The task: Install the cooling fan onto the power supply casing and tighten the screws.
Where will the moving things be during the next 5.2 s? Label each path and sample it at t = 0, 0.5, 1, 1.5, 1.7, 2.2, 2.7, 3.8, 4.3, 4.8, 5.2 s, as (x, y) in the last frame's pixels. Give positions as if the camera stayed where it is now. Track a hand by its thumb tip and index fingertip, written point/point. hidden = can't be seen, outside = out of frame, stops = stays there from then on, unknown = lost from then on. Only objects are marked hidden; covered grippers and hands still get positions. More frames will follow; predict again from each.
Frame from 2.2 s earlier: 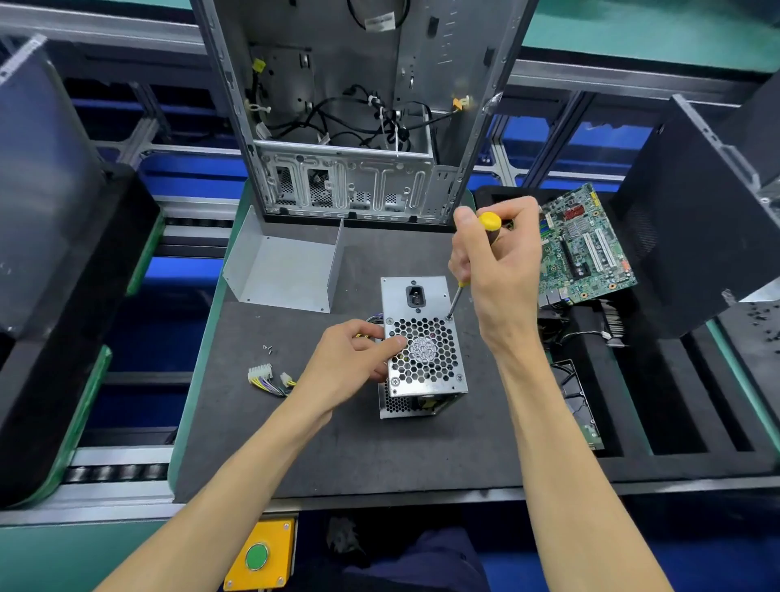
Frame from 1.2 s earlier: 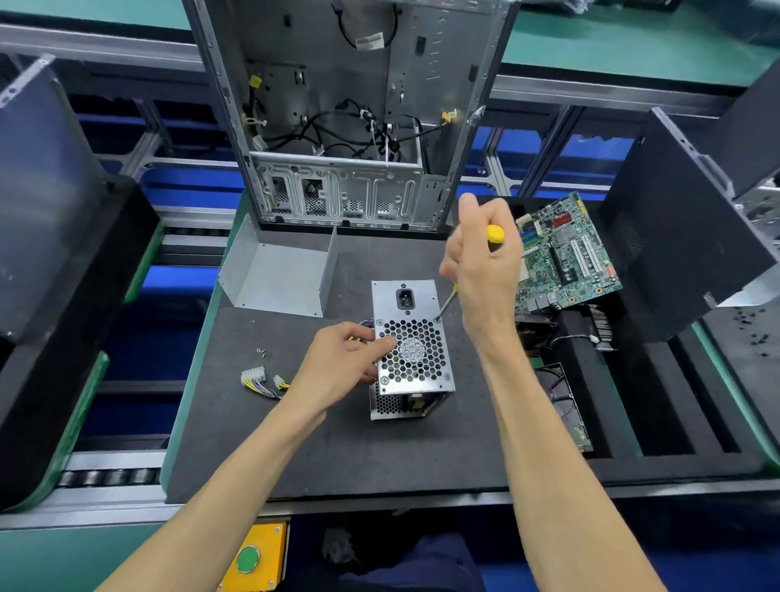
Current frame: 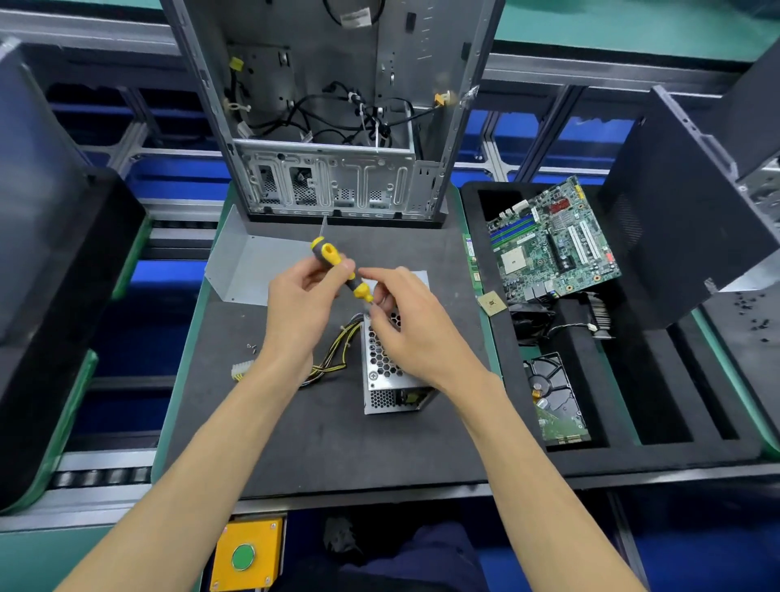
yellow and black screwdriver: (351, 280) (500, 237) (474, 255) (446, 260) (441, 257) (447, 257) (458, 258) (438, 248) (426, 255) (438, 255) (440, 263)
power supply casing with fan and cables: (392, 354) (392, 354) (401, 342) (402, 342) (401, 342) (400, 343) (400, 343) (400, 343) (399, 342) (400, 342) (403, 346)
left hand: (350, 261)/(352, 258) (384, 305)/(354, 306) (389, 323)/(386, 332) (389, 323)/(387, 334) (388, 321)/(385, 334) (387, 322)/(384, 336) (388, 322)/(385, 336) (388, 321)/(386, 335) (388, 322)/(384, 338) (389, 324)/(385, 338) (420, 246)/(435, 192)
right hand: (375, 306)/(361, 276) (542, 198)/(497, 259) (509, 212)/(476, 279) (460, 201)/(449, 280) (440, 202)/(434, 229) (424, 195)/(449, 221) (468, 184)/(461, 212) (447, 203)/(423, 193) (412, 221)/(432, 208) (444, 204)/(425, 172) (445, 201)/(426, 238)

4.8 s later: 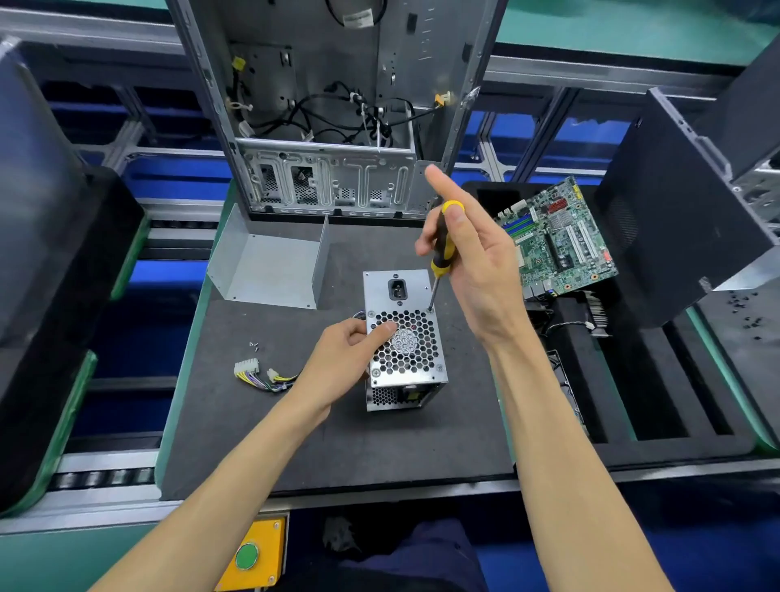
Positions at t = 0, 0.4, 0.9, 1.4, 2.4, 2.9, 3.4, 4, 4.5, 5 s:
yellow and black screwdriver: (442, 254) (444, 261) (436, 261) (453, 266) (439, 262) (442, 262) (453, 268) (453, 259) (442, 260) (472, 258)
left hand: (392, 322)/(388, 337) (427, 245)/(441, 192) (483, 224)/(420, 220) (497, 251)/(474, 231) (476, 221)/(425, 213) (484, 216)/(440, 221) (473, 255)/(486, 244) (479, 264)/(480, 249) (466, 239)/(446, 234) (517, 258)/(463, 242)
right hand: (449, 204)/(430, 172) (449, 201)/(431, 237) (427, 297)/(410, 293) (425, 299)/(416, 304) (430, 287)/(423, 286) (429, 291)/(419, 290) (431, 297)/(424, 295) (422, 293)/(440, 299) (416, 294)/(446, 301) (421, 297)/(431, 299)

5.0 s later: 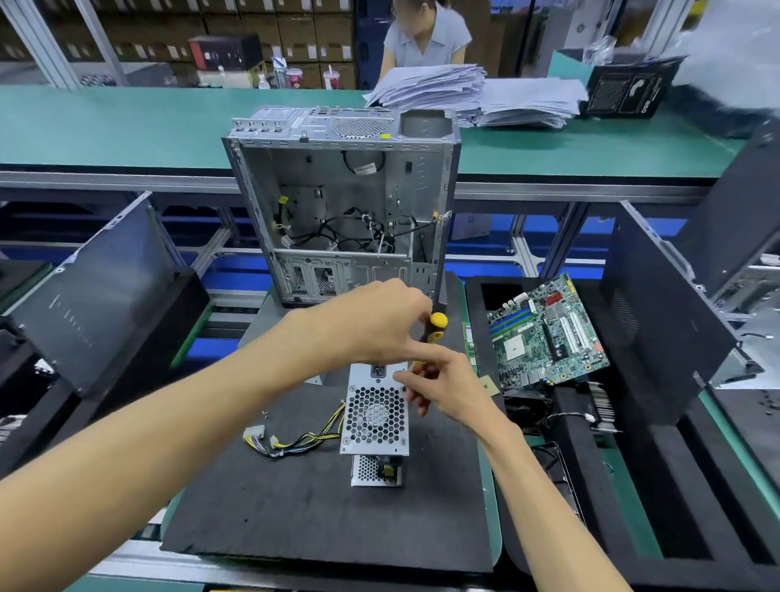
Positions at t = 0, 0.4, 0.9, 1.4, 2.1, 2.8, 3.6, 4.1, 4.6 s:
yellow and black screwdriver: (430, 344) (410, 352) (420, 352) (427, 362) (509, 395) (427, 399) (393, 379) (391, 385) (382, 357)
power supply casing with fan and cables: (377, 417) (377, 418) (375, 421) (395, 414) (433, 429) (372, 435) stops
left hand: (449, 345)/(414, 331) (432, 312)/(404, 319) (450, 331)/(441, 323) (365, 405)/(385, 399) (345, 409)/(343, 409) (300, 393)/(305, 401) (340, 366)/(346, 372) (323, 407)/(335, 391) (321, 396)/(332, 391)
right hand: (395, 376)/(405, 379) (390, 374)/(410, 379) (396, 358)/(406, 383) (393, 383)/(425, 394) (461, 411)/(486, 417) (425, 411)/(436, 441) (395, 384)/(393, 373) (417, 382)/(408, 377) (389, 364)/(387, 357)

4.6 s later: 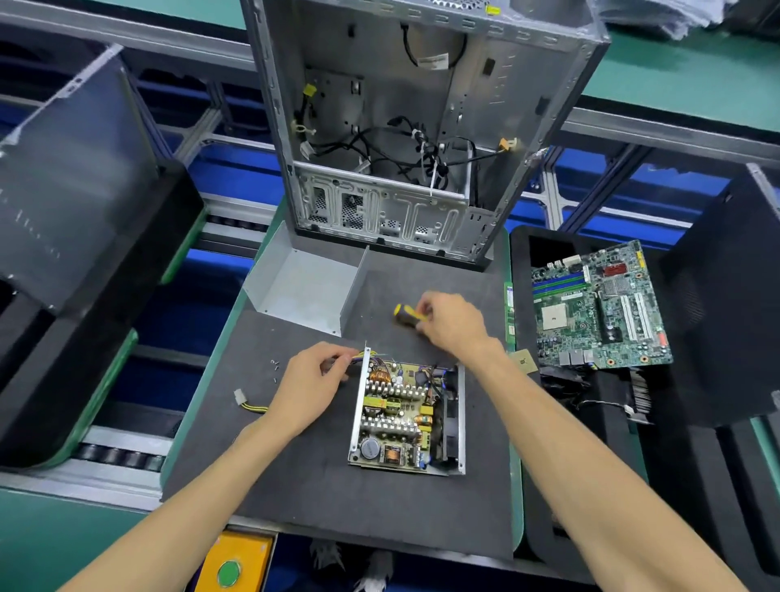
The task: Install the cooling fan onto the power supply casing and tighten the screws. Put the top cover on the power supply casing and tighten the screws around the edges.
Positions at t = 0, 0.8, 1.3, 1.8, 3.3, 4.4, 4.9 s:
yellow and black screwdriver: (419, 320) (437, 298) stops
grey U-shaped metal cover: (306, 286) (303, 277) (412, 309) (477, 334) (414, 414) stops
left hand: (344, 356)/(357, 351) (257, 254)/(269, 248) (391, 237)/(400, 263) (422, 278)/(426, 299) (419, 464)/(412, 459) (408, 454)/(406, 462) (398, 449)/(373, 465)
right hand: (421, 324)/(420, 315) (370, 283)/(376, 291) unknown

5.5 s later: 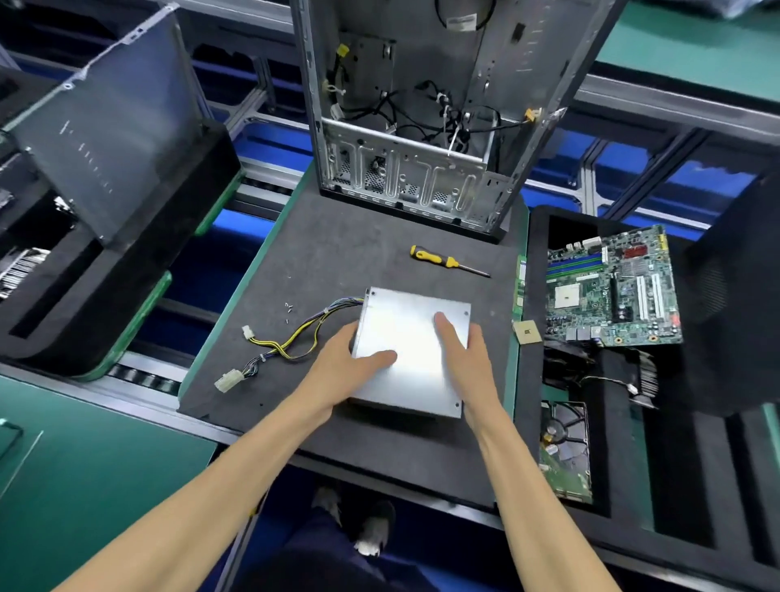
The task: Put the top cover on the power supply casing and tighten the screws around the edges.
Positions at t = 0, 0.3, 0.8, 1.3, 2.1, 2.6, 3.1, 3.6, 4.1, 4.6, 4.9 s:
power supply casing with fan and cables: (411, 363) (402, 366) (371, 372) (346, 384) (350, 390) (353, 386) (349, 392) (354, 393) (347, 397) stops
grey U-shaped metal cover: (412, 350) (404, 351) (381, 375) (375, 381) stops
left hand: (393, 354)/(378, 327) (380, 367)/(351, 323) (342, 418)/(325, 377) (328, 363)/(311, 356) (297, 360)/(309, 357) (324, 385)/(312, 313) (329, 362)/(316, 341) (326, 377)/(330, 347) (319, 369)/(327, 345) (326, 354)/(323, 354) (316, 359)/(320, 334)
right hand: (438, 315)/(447, 334) (424, 333)/(458, 304) (371, 409)/(432, 352) (434, 386)/(439, 405) (441, 386)/(438, 386) (433, 385)/(433, 385) (438, 383)/(432, 392) (432, 384)/(437, 390) (448, 381)/(440, 402) (440, 377)/(440, 386) (444, 381)/(441, 377)

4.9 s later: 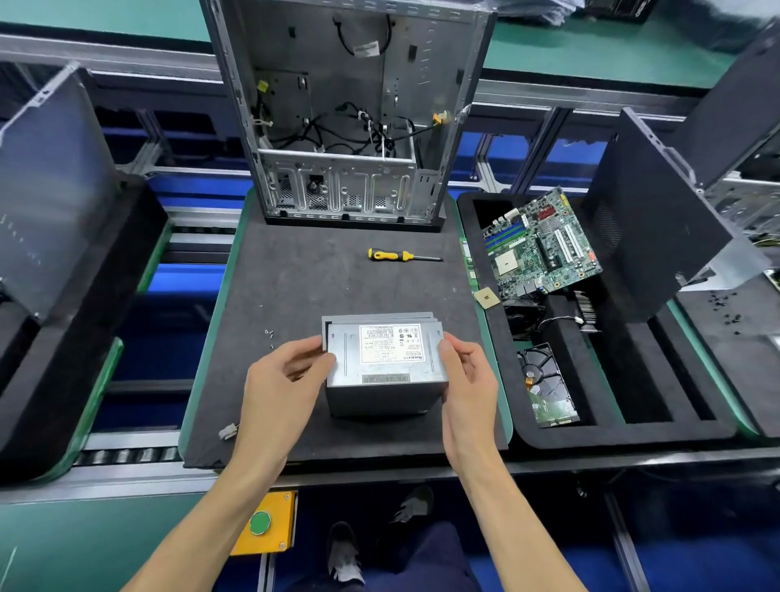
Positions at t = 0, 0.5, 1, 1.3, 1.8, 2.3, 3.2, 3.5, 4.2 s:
power supply casing with fan and cables: (381, 360) (382, 359) (382, 360) (379, 359) (387, 354) (406, 259) (385, 335) (394, 332) (395, 331)
grey U-shaped metal cover: (384, 365) (384, 364) (383, 363) (380, 361) (388, 353) (412, 262) (385, 329) (394, 332) (396, 333)
left hand: (328, 358)/(325, 335) (338, 342)/(328, 336) (329, 340)/(327, 313) (337, 334)/(332, 314) (389, 384)/(374, 304) (395, 259)/(372, 224) (362, 307)/(356, 280) (362, 315)/(359, 286) (368, 311)/(361, 291)
right hand: (442, 346)/(438, 343) (434, 347)/(437, 342) (424, 335)/(423, 308) (424, 327)/(415, 312) (469, 320)/(434, 313) (449, 301)/(430, 289) (375, 361)/(380, 286) (421, 298)/(435, 279) (425, 311)/(421, 288)

